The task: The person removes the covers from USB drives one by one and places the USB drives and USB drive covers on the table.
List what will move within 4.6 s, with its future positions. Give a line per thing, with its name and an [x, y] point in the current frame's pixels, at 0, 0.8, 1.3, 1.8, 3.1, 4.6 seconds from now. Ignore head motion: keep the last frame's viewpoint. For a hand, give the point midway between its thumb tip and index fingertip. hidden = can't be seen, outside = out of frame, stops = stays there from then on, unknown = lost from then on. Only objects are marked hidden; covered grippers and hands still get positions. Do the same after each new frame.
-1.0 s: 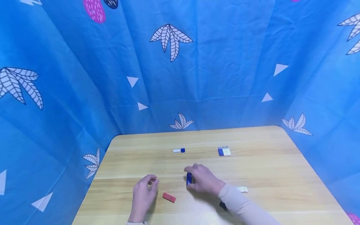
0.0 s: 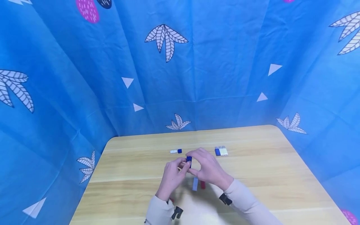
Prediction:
blue USB drive: [189, 159] [195, 166] [197, 169] [224, 144] [212, 151] [212, 152]
blue USB cover: [189, 170] [189, 168] [191, 171] [154, 168] [163, 167] [172, 164]
left hand: [187, 164] [193, 170] [193, 175] [159, 170] [165, 166] [173, 164]
right hand: [184, 164] [193, 168] [195, 172] [222, 148] [212, 158] [213, 156]

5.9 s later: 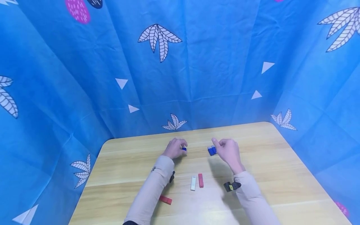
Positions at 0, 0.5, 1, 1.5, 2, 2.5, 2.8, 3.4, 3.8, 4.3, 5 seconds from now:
red USB drive: [201, 182] [201, 182] [201, 182] [201, 182] [201, 182] [200, 180] [200, 180] [197, 163] [194, 163] [193, 160] [193, 164]
red USB cover: [200, 176] [200, 176] [200, 176] [200, 176] [200, 176] [199, 175] [199, 175] [196, 156] [192, 156] [190, 155] [188, 159]
left hand: [185, 150] [184, 152] [183, 152] [171, 143] [152, 169] [150, 180] [151, 178] [174, 164] [190, 158] [193, 158] [191, 161]
right hand: [213, 145] [216, 146] [216, 146] [210, 144] [197, 163] [198, 186] [197, 184] [193, 162] [189, 163] [188, 165] [191, 172]

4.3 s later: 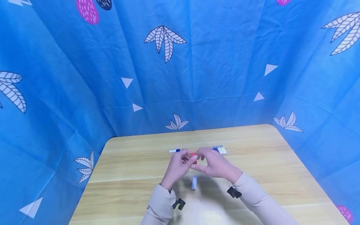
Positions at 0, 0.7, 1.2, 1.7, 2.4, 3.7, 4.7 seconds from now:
red USB drive: [195, 159] [194, 163] [198, 164] [213, 167] [206, 149] stops
red USB cover: [192, 154] [190, 158] [193, 159] [176, 157] [155, 153] [175, 155] [181, 148]
right hand: [190, 164] [193, 171] [198, 172] [212, 173] [206, 156] stops

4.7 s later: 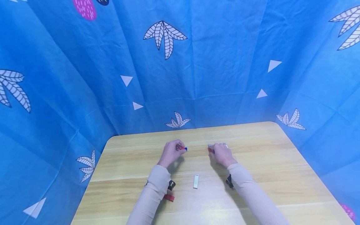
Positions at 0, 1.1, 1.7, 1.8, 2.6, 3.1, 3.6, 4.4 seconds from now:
red USB drive: [170, 198] [170, 198] [170, 198] [170, 198] [169, 197] [169, 194] [179, 162] [191, 153]
red USB cover: [164, 195] [164, 195] [164, 195] [164, 195] [164, 194] [164, 194] [174, 159] [186, 156]
left hand: [183, 150] [186, 151] [180, 142] [172, 140] [140, 174] [145, 174] [167, 157] [186, 158]
right hand: [207, 153] [210, 143] [207, 141] [202, 144] [167, 192] [171, 196] [178, 167] [186, 156]

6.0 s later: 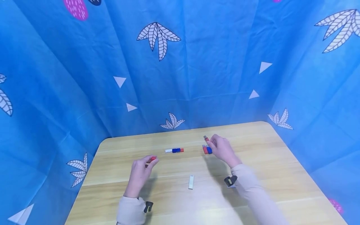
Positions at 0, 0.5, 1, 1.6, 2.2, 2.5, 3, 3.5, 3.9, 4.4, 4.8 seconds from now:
red USB drive: [207, 139] [199, 148] [202, 150] stops
red USB cover: [152, 159] [168, 156] [176, 154] [182, 148] [187, 146] [187, 148] [185, 150] stops
white USB drive: [191, 181] [191, 181] [191, 181] [191, 181] [191, 181] [191, 181] [191, 181] [192, 181] [192, 179] [195, 162] [195, 153]
white USB cover: [191, 187] [191, 187] [191, 187] [191, 187] [191, 187] [191, 187] [191, 187] [190, 187] [191, 184] [193, 167] [192, 159]
left hand: [155, 159] [168, 155] [176, 156] [180, 151] [185, 149] [185, 150] [184, 152] [183, 150] [175, 142] [175, 152] [187, 156]
right hand: [207, 144] [199, 154] [201, 154] [201, 154] [205, 152] [200, 159] [191, 179] [189, 184] [190, 183] [193, 166] [193, 157]

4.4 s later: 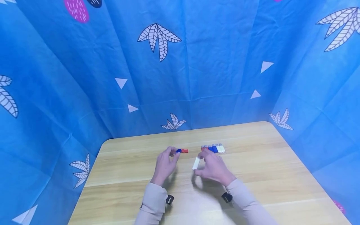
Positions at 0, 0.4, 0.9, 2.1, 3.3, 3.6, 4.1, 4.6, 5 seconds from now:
white USB drive: [197, 162] [196, 153] [198, 154] [219, 147] [199, 149] [199, 150] stops
white USB cover: [195, 167] [194, 160] [194, 159] [157, 163] [178, 165] [178, 162] [179, 151] [188, 145] [190, 150]
left hand: [177, 152] [188, 157] [193, 160] [161, 166] [180, 168] [178, 164] [178, 153] [188, 147] [189, 150]
right hand: [194, 166] [194, 158] [192, 158] [217, 151] [198, 155] [198, 157] [202, 153] [220, 156] [225, 169]

